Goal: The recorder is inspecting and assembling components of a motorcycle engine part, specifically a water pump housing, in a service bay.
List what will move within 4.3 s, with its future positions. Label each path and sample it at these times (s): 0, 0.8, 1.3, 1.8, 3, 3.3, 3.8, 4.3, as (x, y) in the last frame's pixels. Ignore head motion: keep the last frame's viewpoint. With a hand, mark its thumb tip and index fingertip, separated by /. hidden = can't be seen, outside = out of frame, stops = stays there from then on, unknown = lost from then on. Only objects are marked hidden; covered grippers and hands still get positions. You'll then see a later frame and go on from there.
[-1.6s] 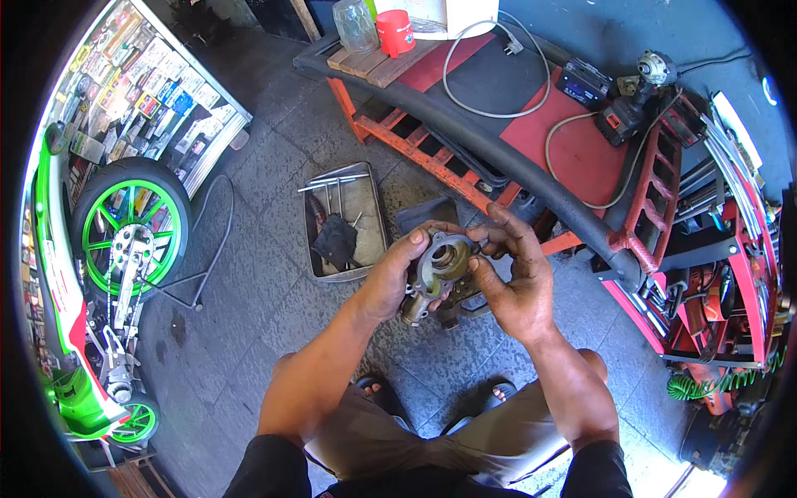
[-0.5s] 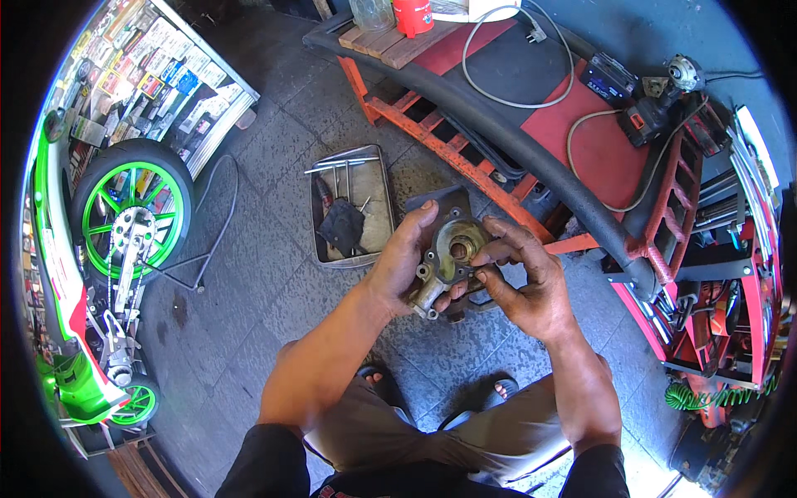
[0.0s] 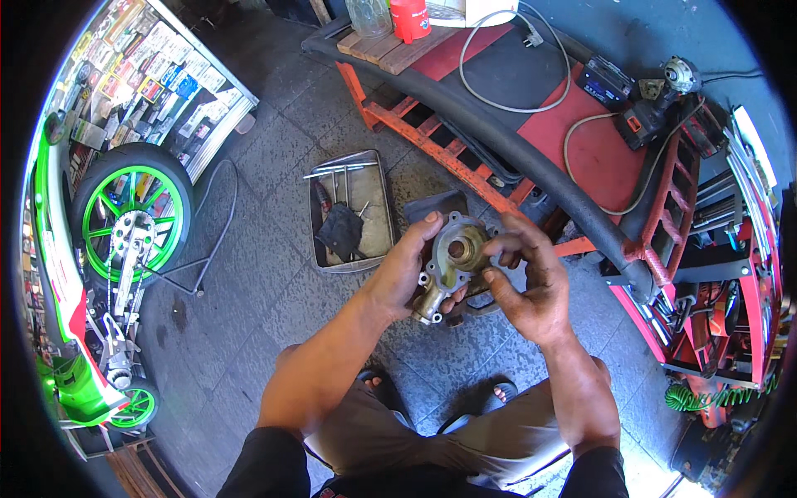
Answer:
silver metal water pump housing: (457, 255) (479, 266) (473, 263) (471, 272) (465, 276) (469, 268) (475, 263) (472, 270)
left hand: (432, 209)/(478, 237) (470, 301)/(485, 235) (468, 301)/(478, 229) (457, 270)/(480, 242) (459, 250)/(478, 246) (467, 250)/(469, 235) (564, 493)/(559, 463) (441, 220)/(474, 239)
right hand: (489, 273)/(502, 218) (497, 268)/(540, 209) (489, 284)/(529, 242) (485, 275)/(514, 238) (488, 258)/(502, 216) (497, 249)/(519, 207) (497, 241)/(527, 199) (500, 245)/(527, 205)

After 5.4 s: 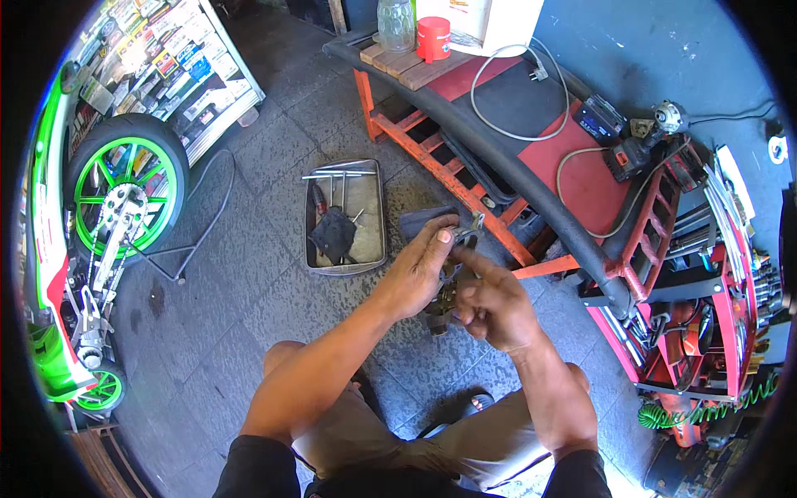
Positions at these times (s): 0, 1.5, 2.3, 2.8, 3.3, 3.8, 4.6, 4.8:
silver metal water pump housing: (453, 249) (427, 242) (433, 245) (442, 251) (454, 255) (448, 259) stops
left hand: (444, 228)/(456, 219) (408, 214)/(446, 234) (408, 212)/(453, 238) (431, 231)/(458, 230) (454, 263)/(461, 225) (464, 249)/(443, 224) (454, 230)/(439, 237) (457, 236)/(440, 233)
right hand: (468, 292)/(456, 250) (485, 279)/(483, 223) (463, 287)/(455, 242) (502, 274)/(465, 250) (477, 309)/(466, 266) (462, 304)/(482, 238) (460, 313)/(471, 250) (463, 312)/(483, 249)

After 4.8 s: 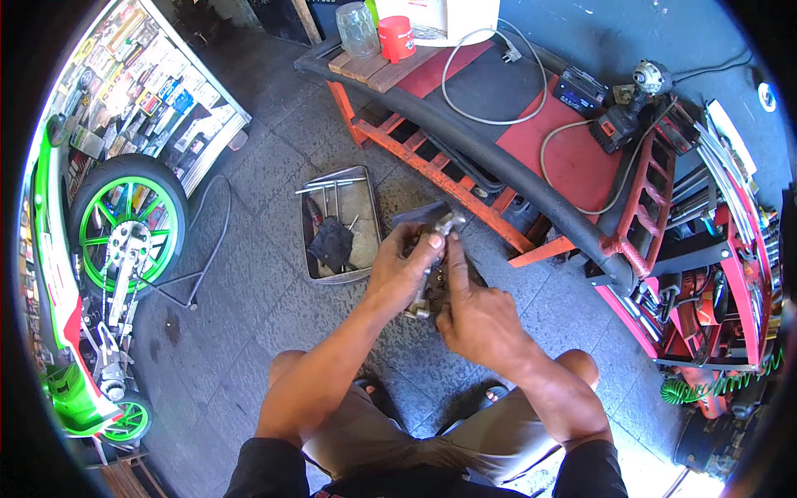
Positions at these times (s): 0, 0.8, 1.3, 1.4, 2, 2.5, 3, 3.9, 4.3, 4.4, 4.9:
silver metal water pump housing: (433, 256) (432, 248) (417, 241) (412, 238) (443, 263) (407, 235) (398, 235) (412, 244) (426, 256) (434, 257) (419, 244)
left hand: (436, 233)/(424, 231) (438, 243)/(432, 217) (399, 207)/(427, 230) (391, 204)/(419, 225) (450, 248)/(438, 232) (379, 208)/(430, 213) (358, 208)/(428, 207) (384, 215)/(437, 227) (410, 226)/(443, 229) (416, 230)/(443, 225) (390, 215)/(432, 209)
right hand: (455, 308)/(466, 243) (498, 308)/(467, 285) (456, 296)/(427, 244) (456, 295)/(426, 247) (462, 285)/(461, 242) (470, 311)/(457, 266) (443, 336)/(431, 274) (436, 305)/(424, 264) (437, 285)/(427, 242) (444, 278)/(438, 232) (464, 288)/(447, 248)

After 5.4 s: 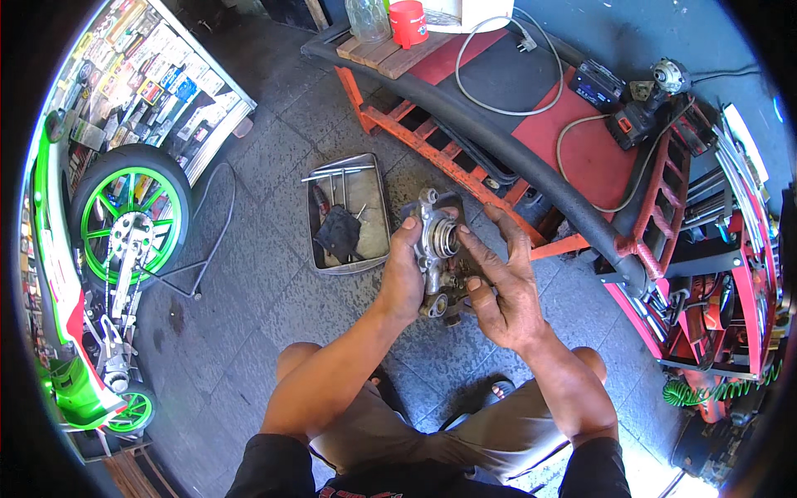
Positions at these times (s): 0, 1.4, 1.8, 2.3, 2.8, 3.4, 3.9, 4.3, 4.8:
silver metal water pump housing: (436, 245) (392, 227) (393, 225) (383, 228) (387, 234) (376, 234) (358, 242) (372, 239) (375, 237)
left hand: (406, 212)/(456, 213) (353, 205)/(415, 200) (353, 202)/(420, 199) (334, 208)/(412, 192) (334, 215)/(418, 191) (320, 216)/(409, 191) (310, 229)/(386, 199) (323, 223)/(393, 201) (331, 219)/(393, 199)
right hand: (476, 280)/(463, 233) (434, 329)/(414, 285) (432, 326)/(415, 285) (422, 339)/(419, 285) (417, 343)/(414, 290) (411, 350)/(408, 294) (391, 359)/(396, 295) (399, 349)/(404, 288) (409, 345)/(403, 291)

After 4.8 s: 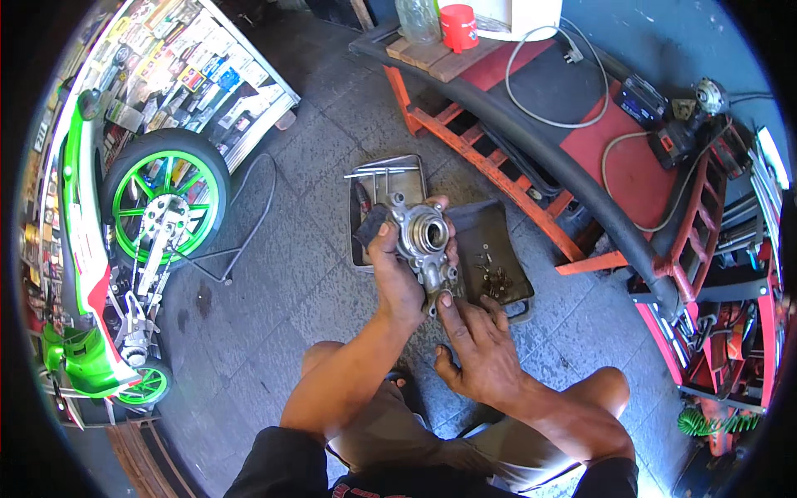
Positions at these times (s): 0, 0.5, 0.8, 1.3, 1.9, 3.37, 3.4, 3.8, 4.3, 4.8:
silver metal water pump housing: (425, 239) (418, 239) (410, 237) (420, 240) (432, 244) (500, 253) (500, 253) (500, 271) (498, 277) (494, 275)
left hand: (382, 218)/(444, 203) (376, 217)/(439, 201) (367, 215)/(434, 200) (375, 217)/(443, 199) (416, 233)/(433, 200) (482, 284)/(469, 234) (482, 284)/(468, 234) (479, 296)/(476, 244) (477, 308)/(475, 251) (474, 298)/(467, 245)
right hand: (445, 350)/(447, 295) (445, 350)/(449, 294) (447, 358)/(441, 313) (452, 353)/(443, 310) (461, 337)/(462, 299) (550, 255)/(557, 223) (550, 256)/(559, 222) (506, 309)/(543, 222) stops

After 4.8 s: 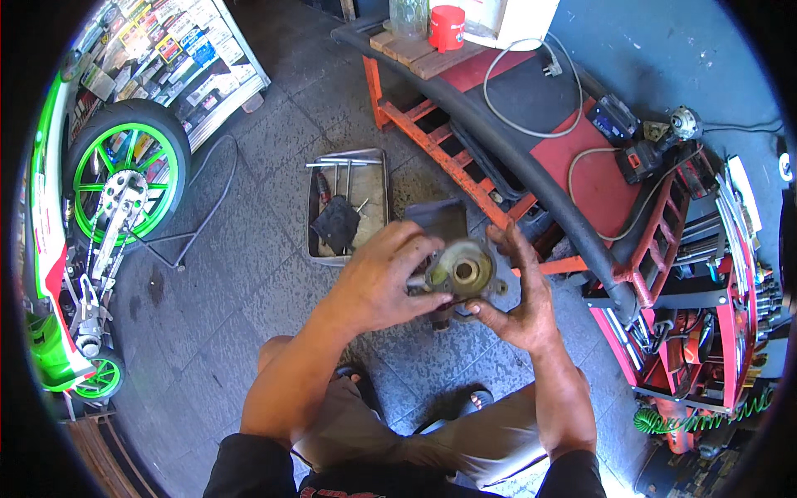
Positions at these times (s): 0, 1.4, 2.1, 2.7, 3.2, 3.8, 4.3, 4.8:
silver metal water pump housing: (461, 271) (463, 266) (460, 268) (467, 274) (472, 279) (495, 302) (405, 213) (455, 249)
left hand: (439, 294)/(436, 240) (452, 291)/(435, 246) (443, 295)/(440, 246) (442, 298)/(450, 251) (440, 297)/(459, 253) (473, 326)/(478, 279) (404, 246)/(374, 204) (448, 283)/(428, 236)
right hand: (469, 305)/(515, 222) (492, 295)/(498, 263) (515, 255)/(519, 227) (498, 270)/(510, 235) (500, 265)/(515, 229) (486, 289)/(484, 264) (473, 294)/(476, 269) (463, 289)/(454, 265)

